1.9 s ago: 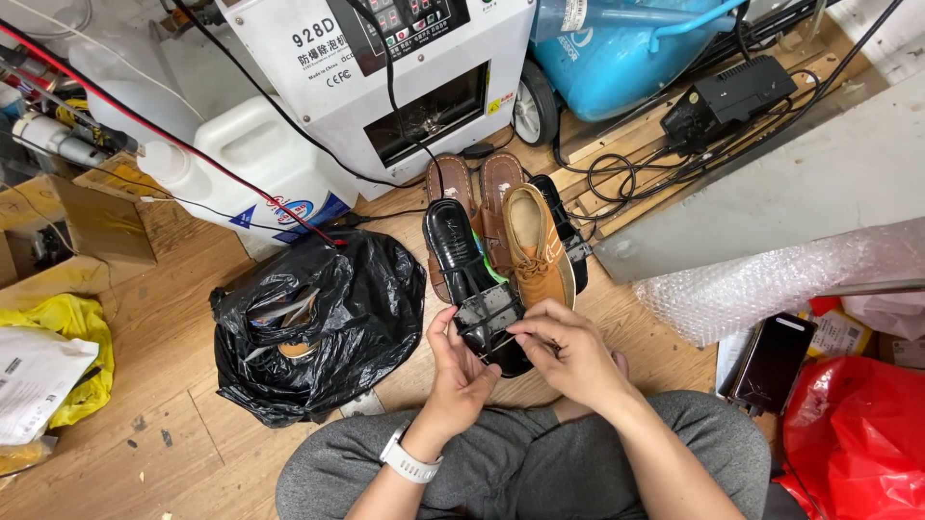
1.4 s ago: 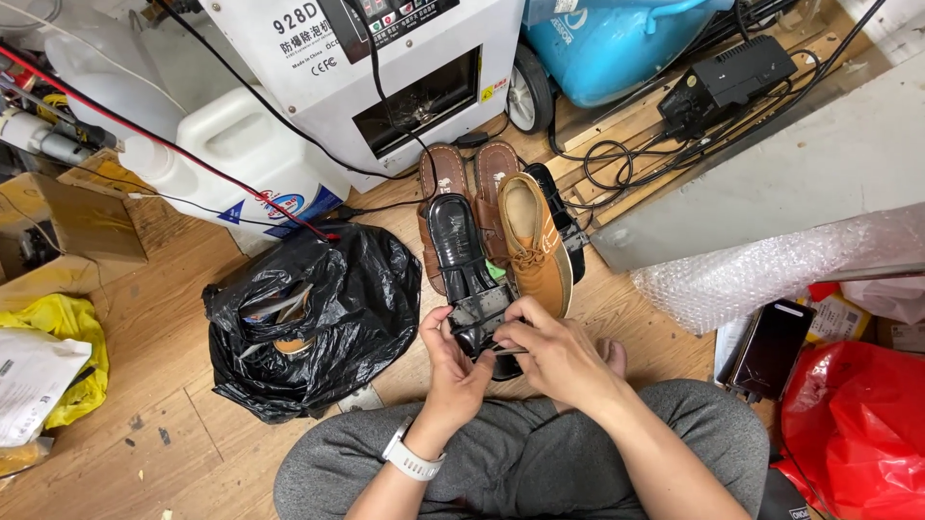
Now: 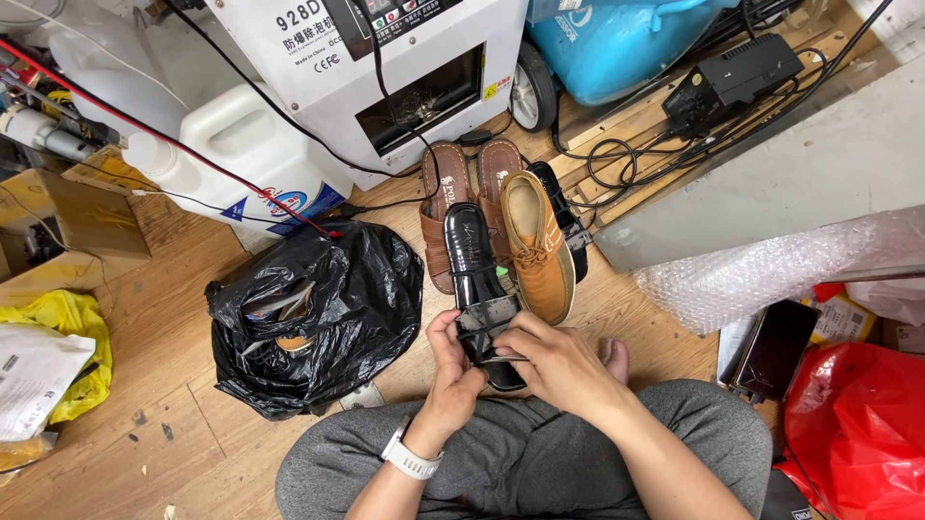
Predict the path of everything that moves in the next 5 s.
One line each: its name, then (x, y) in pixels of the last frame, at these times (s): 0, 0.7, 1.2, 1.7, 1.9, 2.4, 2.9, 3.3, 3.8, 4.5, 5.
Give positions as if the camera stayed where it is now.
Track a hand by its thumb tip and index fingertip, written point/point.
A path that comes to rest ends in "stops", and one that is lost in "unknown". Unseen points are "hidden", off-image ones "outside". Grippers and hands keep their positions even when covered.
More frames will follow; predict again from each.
thin metal tweezers: (509, 360) (504, 371) (505, 378) (499, 422) (499, 420) (503, 385) (511, 381) (524, 383) (529, 377) (515, 379) (527, 360)
left hand: (471, 379)/(462, 307) (480, 372)/(460, 313) (479, 371)/(454, 310) (467, 381)/(439, 308) (474, 376)/(438, 309) (479, 383)/(446, 321) (483, 378)/(454, 318) (486, 371)/(450, 325) (485, 374)/(452, 322) (490, 383)/(466, 322) (488, 384)/(470, 319)
right hand: (517, 365)/(502, 348) (506, 368)/(501, 354) (507, 366)/(503, 354) (517, 401)/(504, 387) (518, 402)/(506, 389) (522, 373)/(495, 360) (525, 369)/(510, 360) (517, 380)/(506, 374) (525, 375)/(497, 355) (536, 381)/(512, 363) (539, 348)/(521, 323)

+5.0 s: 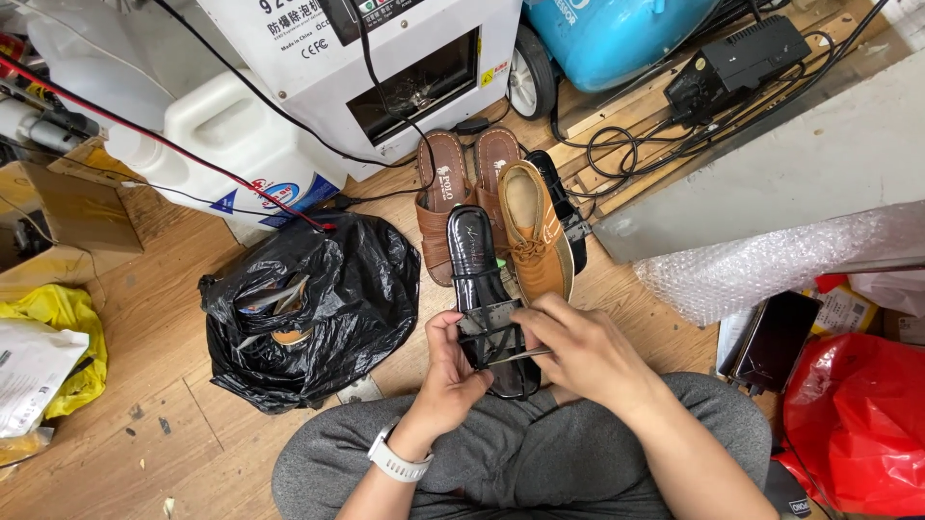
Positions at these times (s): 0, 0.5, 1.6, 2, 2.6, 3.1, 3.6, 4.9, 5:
black sandal with grey strap: (483, 299) (480, 297) (462, 293) (441, 283) (430, 281) (432, 282) (444, 287) stops
thin metal tweezers: (523, 355) (513, 355) hidden hidden (486, 386) (490, 394) (498, 373) stops
black cord: (490, 332) (489, 331) (563, 397) (459, 318) (451, 313) (452, 316) (459, 323) stops
left hand: (484, 379)/(465, 314) (485, 380)/(466, 314) (474, 368)/(443, 311) (464, 359)/(426, 316) (459, 357)/(417, 308) (467, 360)/(419, 311) (472, 367)/(429, 318) (472, 367)/(436, 322) (472, 366)/(435, 323)
right hand: (535, 343)/(516, 318) (526, 328)/(519, 318) (738, 506)/(729, 518) (544, 365)/(530, 340) (500, 363)/(483, 343) (512, 370)/(486, 355) (514, 362)/(484, 348) (505, 382)/(488, 351) (513, 369)/(500, 347)

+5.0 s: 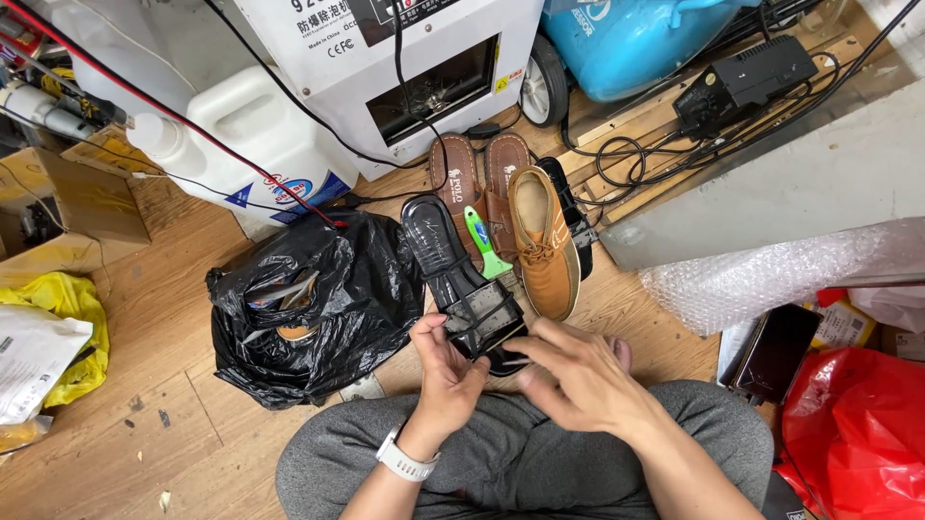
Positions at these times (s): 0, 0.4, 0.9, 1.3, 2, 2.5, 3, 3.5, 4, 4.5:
thin metal tweezers: (516, 371) (514, 354) (512, 352) (513, 350) (510, 346) (537, 340) (518, 354) (514, 339) (509, 347) (511, 337)
right hand: (525, 368)/(512, 347) (523, 361)/(526, 375) (527, 352)/(521, 377) (527, 350)/(528, 375) (528, 348)/(527, 358) (548, 347)/(545, 351) (527, 354)/(519, 367) (528, 345)/(515, 355) (526, 352)/(523, 351) (526, 345)/(523, 340)

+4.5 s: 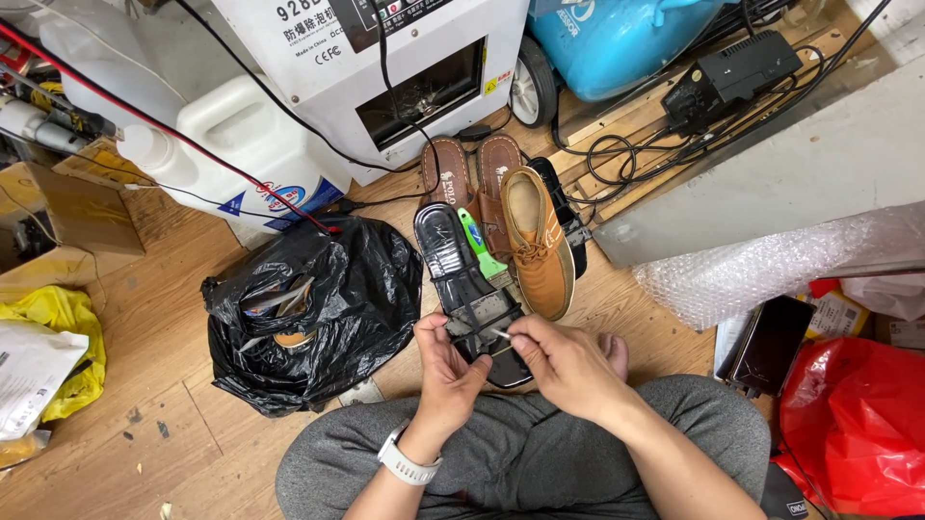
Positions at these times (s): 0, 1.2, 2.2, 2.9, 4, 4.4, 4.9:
black sandal with grey strap: (468, 295) (474, 298) (466, 294) (467, 290) (454, 288) (450, 287) (445, 287)
thin metal tweezers: (504, 335) (511, 312) hidden (534, 334) hidden hidden (505, 392)
left hand: (484, 365)/(452, 317) (485, 365)/(454, 327) (476, 358)/(449, 313) (480, 358)/(453, 319) (477, 358)/(439, 328) (475, 372)/(439, 326) (469, 371)/(433, 323)
right hand: (519, 343)/(516, 338) (520, 320)/(520, 324) (539, 313)/(529, 313) (521, 331)/(520, 319) (545, 388)/(539, 359) (507, 351)/(500, 337) (510, 371)/(502, 351)

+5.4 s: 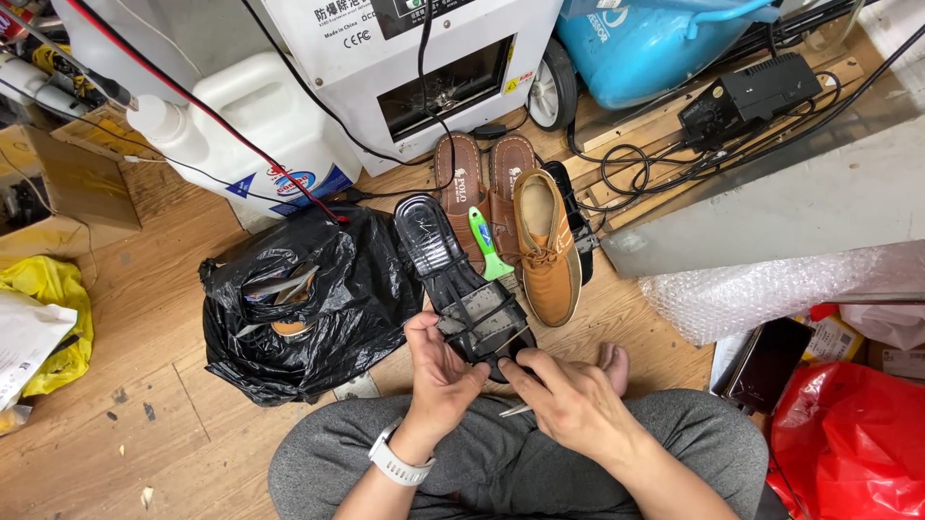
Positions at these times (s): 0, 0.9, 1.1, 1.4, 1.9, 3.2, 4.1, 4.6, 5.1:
black sandal with grey strap: (461, 287) (477, 292) (481, 294) (480, 295) (473, 295) (454, 290) stops
thin metal tweezers: (516, 410) (522, 392) (522, 384) (523, 380) (528, 388) (516, 349) (511, 353) (512, 347) (536, 353)
black cord: (476, 324) (488, 338) (490, 339) (491, 341) (486, 342) (481, 339) (481, 339) (481, 333) (489, 335)
left hand: (481, 374)/(443, 318) (496, 381)/(462, 324) (496, 384)/(466, 324) (498, 384)/(467, 324) (495, 377)/(459, 327) (481, 376)/(444, 337) (479, 373)/(446, 330) (484, 374)/(445, 324) (480, 367)/(441, 323)
right hand: (537, 390)/(508, 360) (544, 375)/(516, 358) (540, 367)/(527, 358) (545, 370)/(529, 362) (534, 376)/(523, 366) (542, 355)/(550, 356) (527, 360)/(544, 359) (522, 351)/(536, 349) (552, 365)/(554, 360)

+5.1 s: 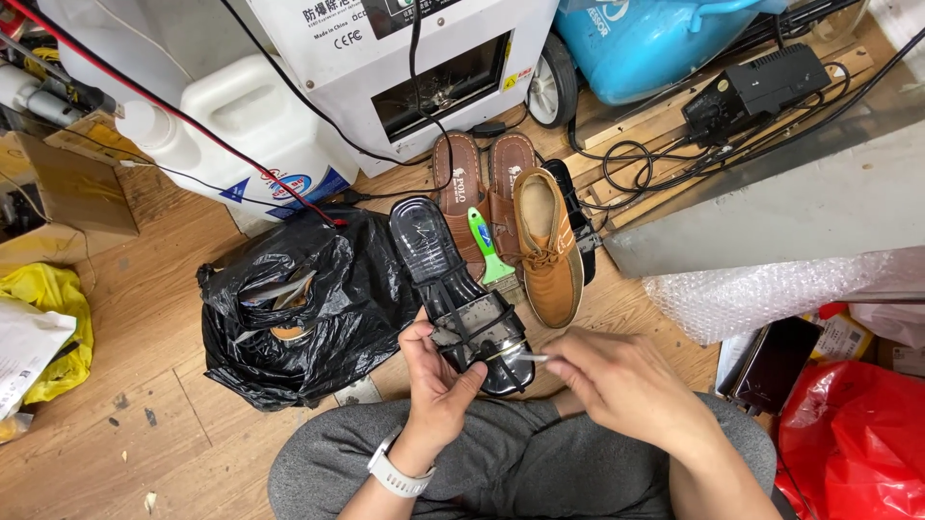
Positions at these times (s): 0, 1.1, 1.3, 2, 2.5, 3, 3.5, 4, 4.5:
black sandal with grey strap: (458, 295) (476, 299) (470, 298) (468, 295) (479, 298) (464, 297) (465, 298) (470, 297) (460, 295)
thin metal tweezers: (536, 357) (521, 339) (534, 342) (532, 350) (538, 326) (549, 349) (524, 349) (560, 313) (611, 351)
black cord: (488, 339) (492, 340) (500, 339) (499, 341) (506, 331) (524, 326) (521, 323) (543, 332) (575, 361)
right hand: (553, 369)/(554, 364) (561, 343)/(541, 336) (557, 350)/(556, 340) (543, 359)/(548, 349) (557, 328)/(558, 323) (560, 356)/(567, 345) (542, 350)/(547, 349) (583, 312)/(579, 315) (643, 355)/(648, 357)

